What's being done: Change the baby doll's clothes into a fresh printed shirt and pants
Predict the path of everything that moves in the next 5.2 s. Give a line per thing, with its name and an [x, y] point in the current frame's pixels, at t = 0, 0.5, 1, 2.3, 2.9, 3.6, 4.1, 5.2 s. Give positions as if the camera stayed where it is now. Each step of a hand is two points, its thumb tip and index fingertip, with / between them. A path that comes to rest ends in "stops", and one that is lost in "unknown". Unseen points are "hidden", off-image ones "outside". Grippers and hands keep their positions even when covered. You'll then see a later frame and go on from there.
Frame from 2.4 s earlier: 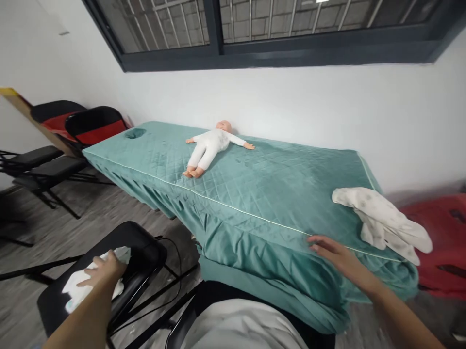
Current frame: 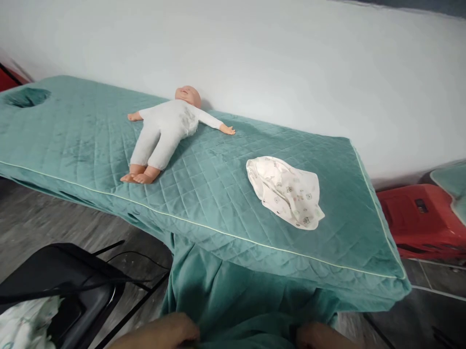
white printed baby shirt: [285, 191] [285, 191] [281, 190] [267, 185] [268, 183] [267, 185] [272, 191] [265, 202]
left hand: outside [248, 175]/[244, 163] [251, 168]/[249, 171] [236, 160]/[243, 158] [238, 160]/[244, 158] [263, 183]/[260, 174] [261, 182]/[258, 180] [252, 175]/[251, 167]

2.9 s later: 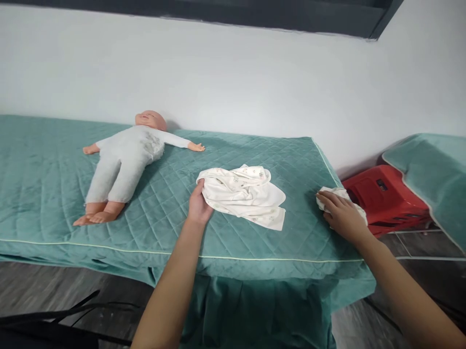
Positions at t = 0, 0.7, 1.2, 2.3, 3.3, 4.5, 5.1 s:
white printed baby shirt: [242, 194] [242, 197] [247, 201] [243, 214] [248, 178] stops
left hand: [207, 178]/[214, 175] [234, 196]/[231, 187] [233, 196]/[230, 194] [222, 190]/[221, 182] [237, 158]/[230, 150] [240, 175]/[231, 166] [198, 169]/[196, 161]
right hand: [327, 210]/[317, 196] [251, 194]/[241, 177] [239, 181]/[236, 180] [258, 199]/[252, 184] [254, 159]/[263, 148] [249, 177]/[257, 165] [223, 184]/[229, 165]

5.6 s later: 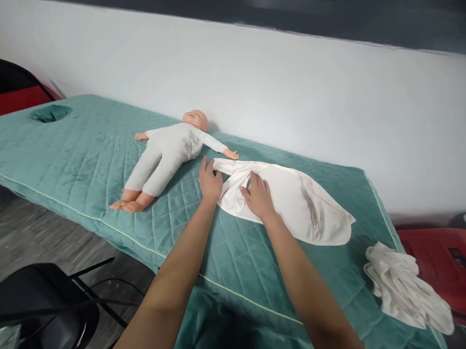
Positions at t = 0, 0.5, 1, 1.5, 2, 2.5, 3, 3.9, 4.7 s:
white printed baby shirt: [284, 201] [292, 206] [286, 202] [291, 203] [293, 204] [285, 200] stops
left hand: [217, 172]/[215, 161] [231, 188]/[230, 181] [233, 190]/[230, 181] [232, 188]/[230, 181] [232, 189]/[230, 183] [267, 183]/[264, 173] [265, 175]/[261, 164] [267, 176]/[262, 166] [270, 178]/[266, 163]
right hand: [243, 187]/[252, 172] [259, 195]/[270, 180] [325, 199]/[328, 192] [337, 203]/[333, 193] [283, 207]/[287, 194] [294, 190]/[302, 181] [293, 190]/[307, 176] stops

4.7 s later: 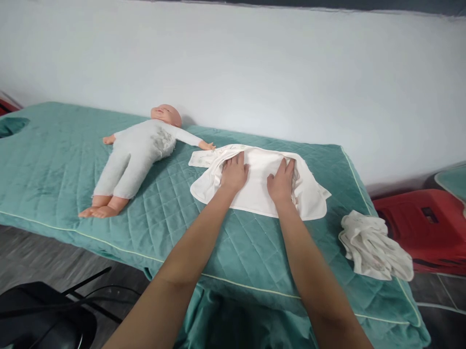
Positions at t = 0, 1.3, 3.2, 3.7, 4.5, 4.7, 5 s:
baby doll: [140, 148] [140, 148] [226, 160] [260, 177] [259, 183] stops
white printed baby shirt: [258, 181] [257, 186] [281, 200] [281, 200] [217, 182] [215, 182] [213, 181]
left hand: [247, 165]/[242, 151] [250, 194]/[246, 181] [202, 153]/[212, 147] [240, 173]/[235, 163] [228, 164]/[230, 164] stops
right hand: [273, 176]/[284, 159] [262, 182]/[274, 171] unknown

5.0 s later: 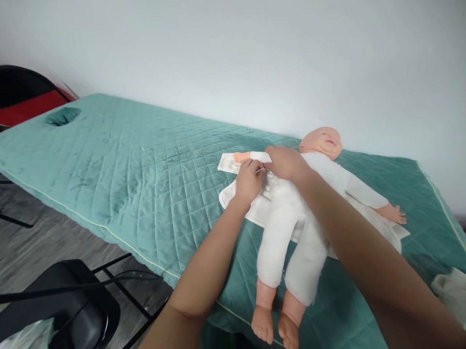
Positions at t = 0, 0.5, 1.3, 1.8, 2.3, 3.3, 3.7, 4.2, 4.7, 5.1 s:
baby doll: [299, 204] [317, 215] [320, 214] [319, 212] [323, 220] [322, 206] [316, 202] [307, 204] stops
white printed baby shirt: [253, 199] [263, 206] [266, 204] [269, 203] [278, 210] [276, 202] [277, 202] [291, 181] [321, 217] [326, 222]
left hand: [262, 169]/[264, 171] [255, 165]/[254, 167] [245, 161]/[243, 160] [258, 164]/[259, 165] [254, 172]/[252, 172] [269, 181]/[268, 179] [279, 162]/[280, 167] [316, 174]/[312, 173] [299, 240]/[308, 233] [267, 219]/[275, 211]
right hand: [266, 162]/[268, 157] [271, 167]/[273, 158] [279, 170]/[280, 163] [280, 171]/[281, 166] [296, 170]/[294, 159] [370, 191]/[366, 191] [361, 189]/[360, 183] [329, 197]/[338, 175] [329, 195]/[335, 175] [329, 196]/[334, 176]

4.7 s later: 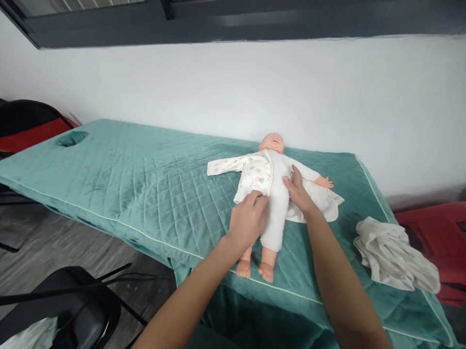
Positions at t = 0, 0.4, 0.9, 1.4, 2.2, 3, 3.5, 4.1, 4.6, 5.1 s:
baby doll: [268, 184] [267, 184] [267, 183] [271, 180] [267, 173] [266, 175] [267, 176] [266, 177] [267, 181] [272, 181]
white printed baby shirt: [258, 174] [257, 175] [259, 172] [260, 171] [304, 190] [293, 199] [301, 194] [309, 187] [300, 182] [271, 178]
left hand: [261, 204]/[267, 200] [241, 195]/[247, 190] [255, 183]/[259, 181] [290, 156]/[288, 155] [304, 165]/[314, 163] [303, 169]/[310, 166] [302, 172]/[309, 169] [299, 174]/[302, 173] [290, 171]/[294, 166] [292, 157]/[287, 153]
right hand: [283, 176]/[292, 165] [283, 176]/[292, 166] [282, 176]/[291, 165] [281, 175]/[286, 164] [286, 180]/[282, 168] [311, 185]/[319, 186] [332, 175]/[336, 180] [360, 165]/[335, 164] [304, 173]/[301, 161] [283, 185]/[278, 166]

